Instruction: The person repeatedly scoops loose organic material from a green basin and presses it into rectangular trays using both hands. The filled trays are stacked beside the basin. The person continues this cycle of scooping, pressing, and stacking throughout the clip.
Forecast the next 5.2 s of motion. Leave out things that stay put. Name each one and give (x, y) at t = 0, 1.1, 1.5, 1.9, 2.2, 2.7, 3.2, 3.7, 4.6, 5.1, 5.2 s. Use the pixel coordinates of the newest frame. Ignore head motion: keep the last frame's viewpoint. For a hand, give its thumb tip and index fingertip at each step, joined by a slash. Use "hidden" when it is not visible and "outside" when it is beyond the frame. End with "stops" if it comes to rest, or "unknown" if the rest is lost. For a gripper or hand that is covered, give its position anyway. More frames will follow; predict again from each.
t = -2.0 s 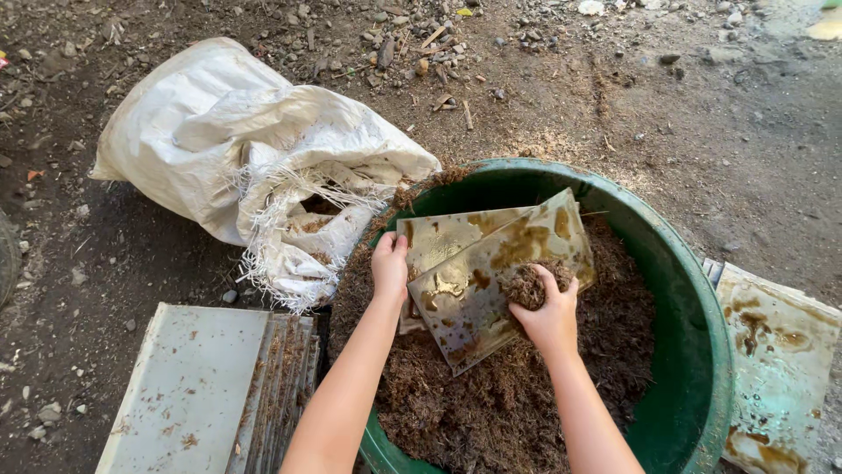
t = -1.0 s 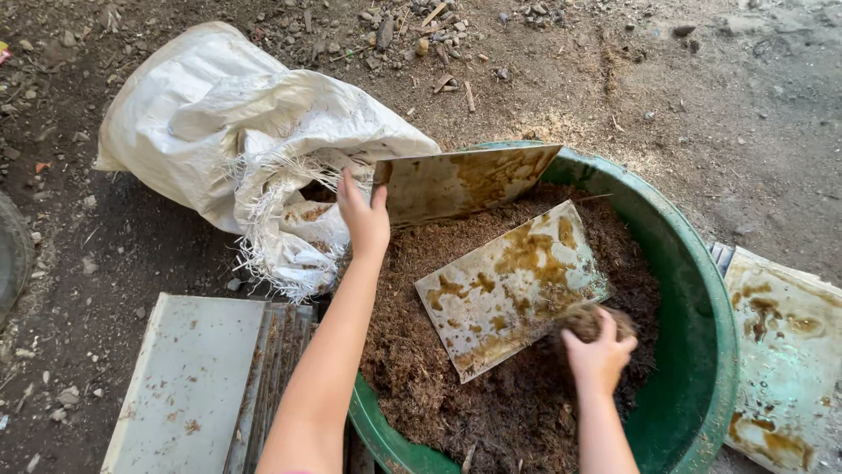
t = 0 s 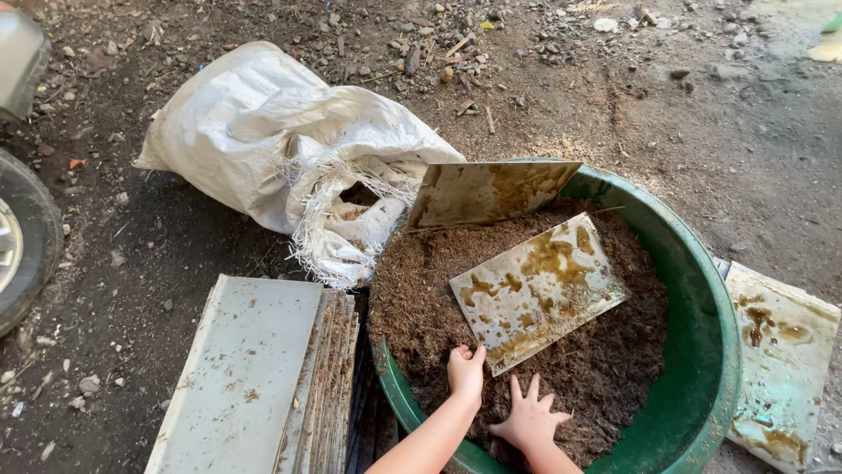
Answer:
stained rectangular plastic sheet: (539, 291) (507, 308) (507, 308) (502, 310) (507, 308) (506, 309) (506, 311) (501, 313) (502, 313) (513, 306) (510, 309)
handful of brown sawdust: hidden (551, 397) (472, 315) (585, 323) (467, 352) (447, 309) hidden hidden (467, 312) (441, 291) (472, 268)
left hand: (482, 346)/(465, 345) (438, 346)/(440, 343) (429, 356)/(422, 351) (425, 360)/(414, 346) (415, 363)/(411, 347) (416, 359)/(410, 345) (418, 366)/(415, 357) (430, 355)/(430, 353) (441, 371)/(435, 361) (437, 373)/(423, 364) (440, 370)/(423, 364)
right hand: (491, 434)/(514, 376) (542, 389)/(545, 372) (439, 338)/(448, 308) (554, 320)/(571, 301) (464, 365)/(463, 337) (440, 323)/(435, 298) (610, 311)/(629, 291) (532, 439)/(570, 403) (448, 366)/(440, 335) (437, 311)/(432, 294) (485, 299)/(477, 284)

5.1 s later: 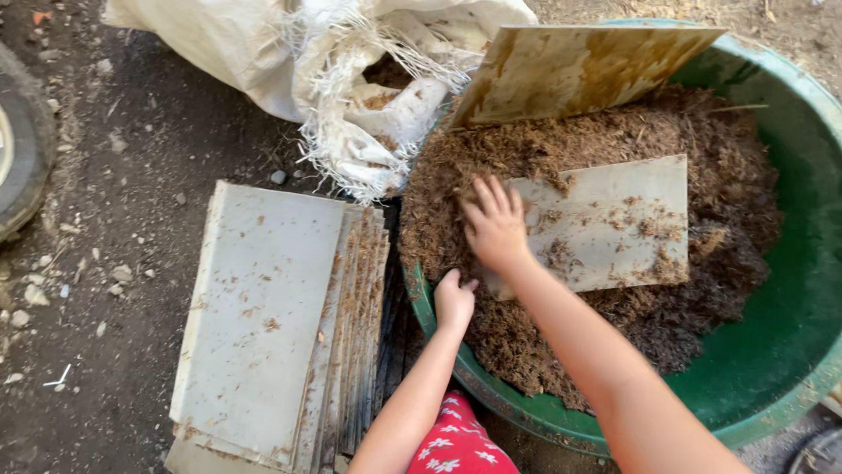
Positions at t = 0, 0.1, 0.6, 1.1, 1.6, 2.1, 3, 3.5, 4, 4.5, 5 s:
stained rectangular plastic sheet: (581, 226) (577, 231) (569, 233) (565, 235) (581, 237) (585, 234) (565, 238) (534, 247) (565, 238) (624, 176) (552, 205)
handful of brown sawdust: (484, 195) (525, 168) (498, 229) (548, 283) (593, 332) (543, 237) (570, 241) (673, 175) (638, 231) (609, 281) (583, 323)
left hand: (470, 281)/(455, 269) (474, 278)/(455, 270) (470, 278)/(458, 283) (469, 281)/(446, 269) (445, 267)/(448, 264) (448, 266)/(452, 267) (483, 285)/(470, 279) (467, 290)/(444, 277) (488, 253)/(486, 247) (505, 188)/(519, 183) (454, 265)/(433, 246)
right hand: (477, 219)/(473, 198) (536, 207)/(528, 188) (499, 246)/(503, 207) (685, 274)/(725, 236) (552, 355)/(590, 319) (515, 267)/(543, 219) (526, 277)/(532, 247) (645, 197)/(654, 174) (660, 295)/(671, 283) (543, 351)/(591, 302) (570, 343)/(590, 303)

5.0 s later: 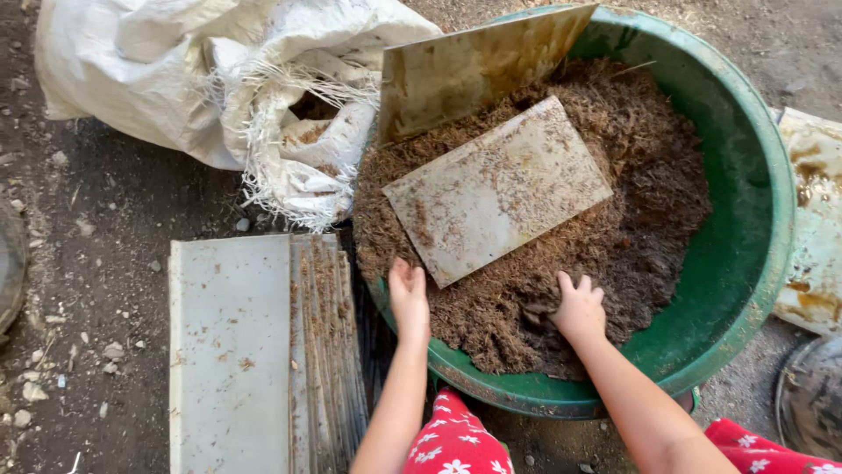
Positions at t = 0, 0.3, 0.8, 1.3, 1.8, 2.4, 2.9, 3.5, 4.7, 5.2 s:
stained rectangular plastic sheet: (499, 192) (502, 190) (508, 206) (500, 211) (488, 221) (516, 210) (529, 205) (531, 203) (518, 207) (505, 215)
handful of brown sawdust: (559, 296) (571, 266) (457, 239) (577, 214) (576, 134) (545, 252) (525, 330) (506, 307) (447, 183) (616, 189)
left hand: (422, 269)/(400, 256) (438, 247)/(431, 240) (429, 271)/(427, 261) (429, 282)/(420, 275) (431, 278)/(417, 295) (443, 267)/(429, 272) (457, 262)/(439, 262) (459, 260)/(445, 260) (433, 285)/(431, 289) (425, 290)/(423, 287)
right hand: (552, 318)/(561, 275) (559, 286)/(578, 259) (424, 268)/(421, 240) (542, 212)/(560, 194) (563, 146)/(571, 120) (610, 265)/(633, 234) (513, 353)/(532, 298) (522, 328)/(516, 281) (446, 200)/(449, 177) (600, 199)/(627, 185)

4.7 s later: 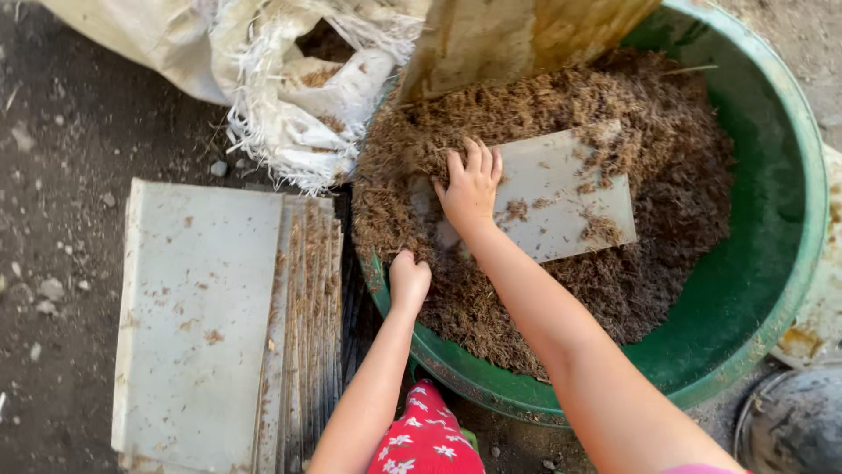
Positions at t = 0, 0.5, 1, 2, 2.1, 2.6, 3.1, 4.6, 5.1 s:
stained rectangular plastic sheet: (526, 196) (508, 202) (514, 203) (511, 205) (513, 204) (517, 199) (513, 200) (531, 214) (540, 215)
handful of brown sawdust: (458, 158) (627, 194) (535, 162) (610, 258) (593, 261) (494, 316) (510, 209) (598, 288) (503, 260)
left hand: (422, 263)/(419, 266) (413, 267)/(410, 263) (406, 260)/(402, 250) (422, 258)/(406, 247) (426, 256)/(408, 245) (428, 252)/(406, 243) (424, 257)/(403, 246) (420, 235)/(422, 234) (418, 229)/(430, 231)
right hand: (452, 175)/(461, 151) (609, 201)/(639, 191) (523, 184)/(523, 176) (584, 251)/(626, 252) (542, 266)/(593, 260) (470, 336)/(492, 290) (492, 222)/(509, 193) (568, 293)/(607, 272) (486, 283)/(515, 243)

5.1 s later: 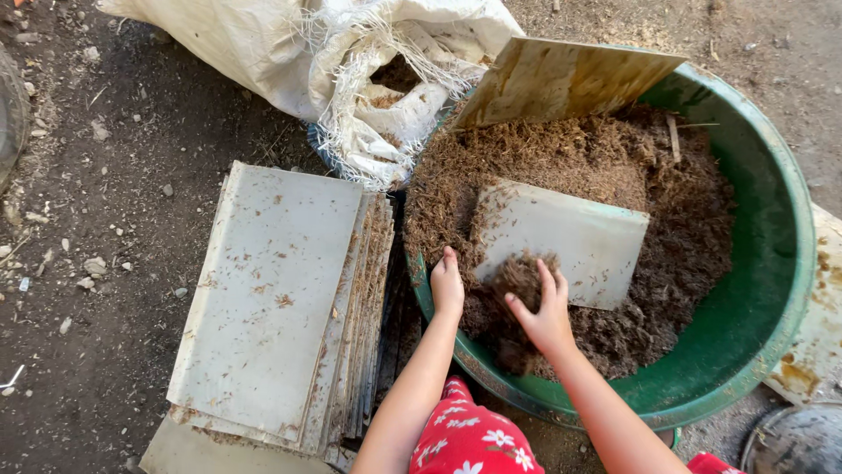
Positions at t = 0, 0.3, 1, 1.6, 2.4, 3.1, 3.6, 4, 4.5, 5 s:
stained rectangular plastic sheet: (559, 244) (568, 251) (553, 250) (596, 159) (198, 197) (185, 470) (251, 451) (219, 463) stops
stained rectangular plastic sheet: (568, 82) (568, 82) (568, 82) (568, 82) (568, 82) (568, 82) (568, 82) (568, 82) (552, 93) (602, 106)
handful of brown sawdust: (524, 282) (475, 210) hidden hidden hidden hidden hidden hidden hidden (595, 312)
left hand: (448, 246)/(455, 251) (446, 254)/(454, 256) (475, 219)/(458, 214) (539, 69)/(529, 70) outside outside (311, 448)/(315, 436) (380, 273)/(372, 244) (476, 78)/(441, 49) (539, 58)/(537, 57)
right hand: (507, 301)/(535, 268) (461, 235)/(457, 207) (480, 331)/(490, 293) (683, 251)/(691, 216) unknown

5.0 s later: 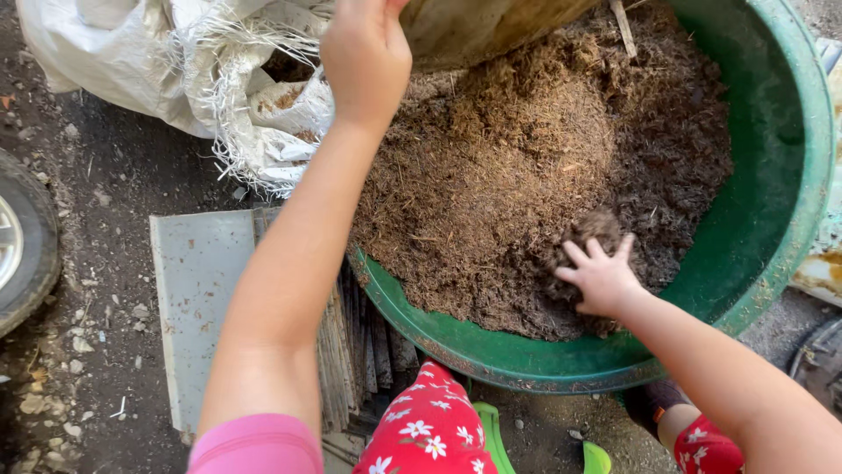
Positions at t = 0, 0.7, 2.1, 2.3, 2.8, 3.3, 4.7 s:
stained rectangular plastic sheet: (487, 24) (462, 170) (478, 166) (468, 171) (481, 165) (470, 172) (494, 162)
handful of brown sawdust: (592, 244) (617, 224) (438, 139) (582, 85) (565, 198) (552, 283) (440, 170)
left hand: outside (381, 206)/(386, 210) (405, 217)/(386, 207) (405, 217)/(384, 208) (412, 198)/(392, 190) (415, 188)/(395, 180) (440, 261)/(432, 247)
right hand: (580, 312)/(558, 269) (597, 245)/(607, 217) (436, 160)/(422, 132) (556, 106)/(561, 72) (576, 239)/(606, 211) (544, 303)/(548, 267) (451, 189)/(427, 175)

